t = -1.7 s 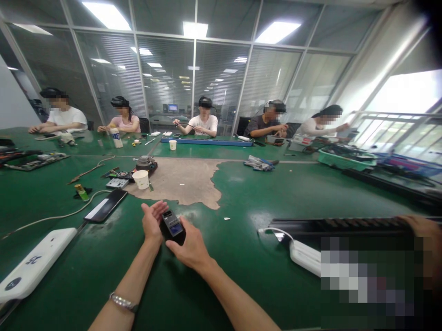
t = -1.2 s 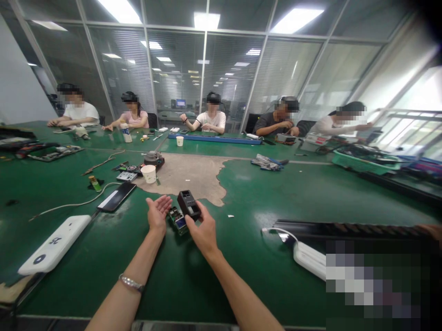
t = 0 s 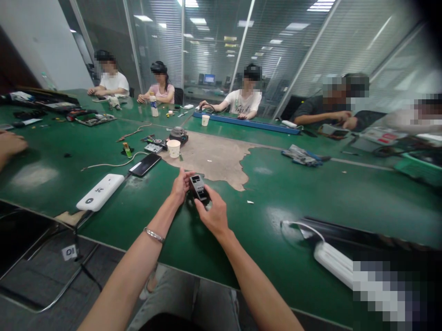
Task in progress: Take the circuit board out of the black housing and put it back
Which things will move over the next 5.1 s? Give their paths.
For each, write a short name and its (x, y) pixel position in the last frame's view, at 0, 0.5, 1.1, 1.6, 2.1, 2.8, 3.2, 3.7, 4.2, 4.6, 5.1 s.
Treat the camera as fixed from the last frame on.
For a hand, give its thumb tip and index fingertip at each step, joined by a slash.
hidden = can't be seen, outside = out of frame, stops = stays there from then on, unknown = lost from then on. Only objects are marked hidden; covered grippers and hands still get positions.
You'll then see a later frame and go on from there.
black plastic housing: (200, 188) (202, 189) (199, 189) (200, 188) (205, 186) (195, 190) (194, 195) (194, 200) (196, 197) (197, 193) (225, 197)
left hand: (183, 168)/(195, 173) (189, 171)/(198, 176) (190, 168)/(196, 173) (190, 166)/(200, 172) (191, 166)/(195, 170) (172, 162)/(184, 166) (179, 164)/(188, 169) (179, 162)/(187, 167) (188, 169)/(193, 173) (183, 170)/(192, 172) (197, 184)/(200, 172)
right hand: (200, 200)/(205, 185) (203, 200)/(208, 186) (201, 201)/(205, 185) (200, 201)/(208, 183) (207, 195)/(212, 183) (197, 204)/(199, 185) (197, 209)/(199, 189) (195, 211)/(202, 194) (192, 205)/(202, 197) (192, 200)/(202, 196) (221, 204)/(230, 197)

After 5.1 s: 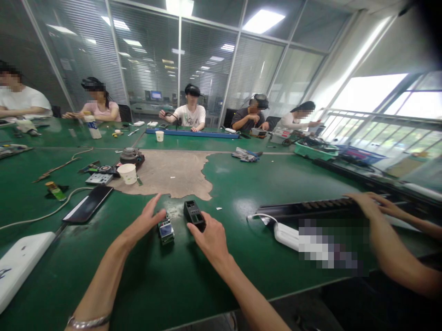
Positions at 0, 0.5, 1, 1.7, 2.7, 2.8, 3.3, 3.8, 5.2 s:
black plastic housing: (194, 215) (191, 216) (185, 209) (169, 213) (170, 220) (172, 217) (190, 209) (187, 206) (175, 210)
green circuit board with small screen: (165, 229) (169, 224) (170, 220) (167, 224) (171, 221) (172, 221) (171, 222) stops
left hand: (162, 212)/(163, 196) (167, 241)/(164, 200) (163, 232)/(158, 198) (163, 222)/(163, 213) (165, 223)/(166, 211) (165, 223)/(165, 209) (166, 223)/(164, 210) stops
right hand: (192, 224)/(199, 214) (189, 228)/(200, 205) (187, 220)/(194, 203) (171, 228)/(176, 208) (169, 229)/(173, 217) (170, 227)/(176, 212) (192, 217)/(196, 205) (190, 215)/(192, 207) (178, 222)/(180, 213)

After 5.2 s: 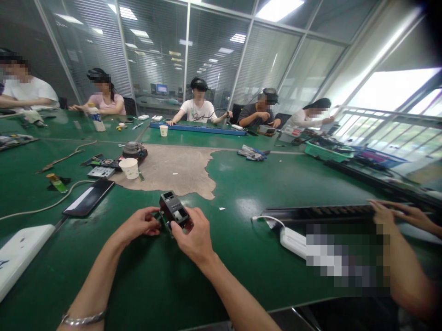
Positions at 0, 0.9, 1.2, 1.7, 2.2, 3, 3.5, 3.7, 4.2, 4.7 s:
black plastic housing: (175, 210) (187, 203) (177, 209) (171, 220) (172, 217) (193, 209) (182, 204) (176, 209) (173, 218) (175, 216)
green circuit board with small screen: (168, 223) (171, 222) (169, 223) (172, 222) (172, 219) (173, 218) (172, 218) (170, 220) (175, 218) (176, 218)
right hand: (178, 223)/(180, 214) (190, 215)/(193, 210) (180, 221)/(183, 212) (172, 232)/(178, 220) (172, 230)/(177, 218) (193, 221)/(202, 208) (185, 216)/(188, 207) (178, 223)/(180, 212) (174, 233)/(183, 213) (175, 227)/(180, 211)

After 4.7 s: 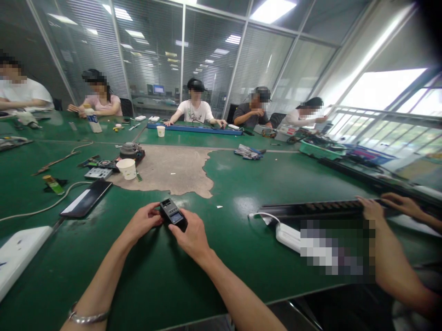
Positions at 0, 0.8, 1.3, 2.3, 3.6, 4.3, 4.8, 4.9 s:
black plastic housing: (173, 214) (195, 205) (178, 206) (176, 215) (180, 208) (177, 217) (180, 207) (186, 200)
right hand: (173, 225)/(178, 210) (196, 217)/(202, 204) (182, 216)/(185, 204) (176, 227)/(182, 212) (186, 218)/(187, 207) (176, 231)/(185, 209) (183, 220)/(184, 210) (189, 215)/(189, 205)

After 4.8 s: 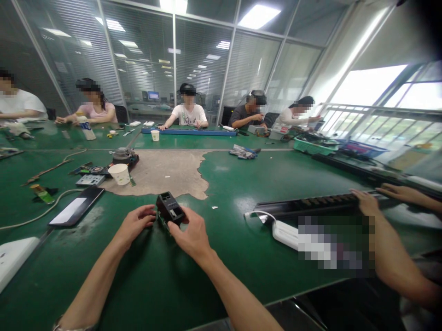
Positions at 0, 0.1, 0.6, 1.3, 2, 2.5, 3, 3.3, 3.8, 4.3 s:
black plastic housing: (171, 209) (176, 201) (186, 208) (172, 206) (167, 219) (171, 208) (184, 209) (184, 210) (169, 212) (167, 219)
right hand: (174, 222)/(175, 212) (180, 217)/(180, 206) (190, 219)/(193, 211) (176, 217)/(181, 202) (165, 235)/(174, 216) (174, 220)/(177, 209) (188, 221)/(190, 213) (187, 221)/(192, 208) (172, 222)/(176, 208) (166, 231)/(174, 212)

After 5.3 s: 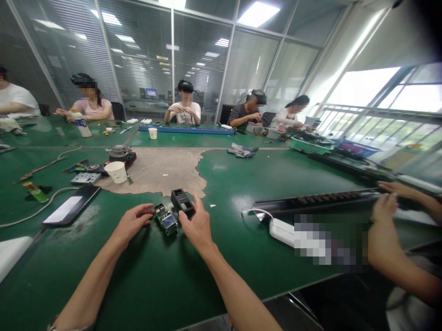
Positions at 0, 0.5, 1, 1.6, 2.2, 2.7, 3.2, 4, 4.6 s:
black plastic housing: (183, 203) (183, 206) (166, 210) (162, 213) (164, 216) (184, 203) (180, 198) (168, 206) (168, 212)
left hand: (154, 213)/(155, 205) (153, 212)/(154, 205) (154, 213)/(155, 205) (152, 213)/(155, 204) (152, 214)/(155, 203) (163, 234)/(150, 198) (168, 232)/(147, 194) (160, 223)/(152, 193) (159, 218)/(159, 199)
right hand: (184, 212)/(193, 194) (185, 215)/(195, 195) (165, 223)/(179, 196) (163, 227)/(169, 200) (164, 230)/(173, 202) (184, 214)/(193, 192) (180, 208)/(191, 188) (166, 219)/(175, 196) (165, 224)/(178, 197)

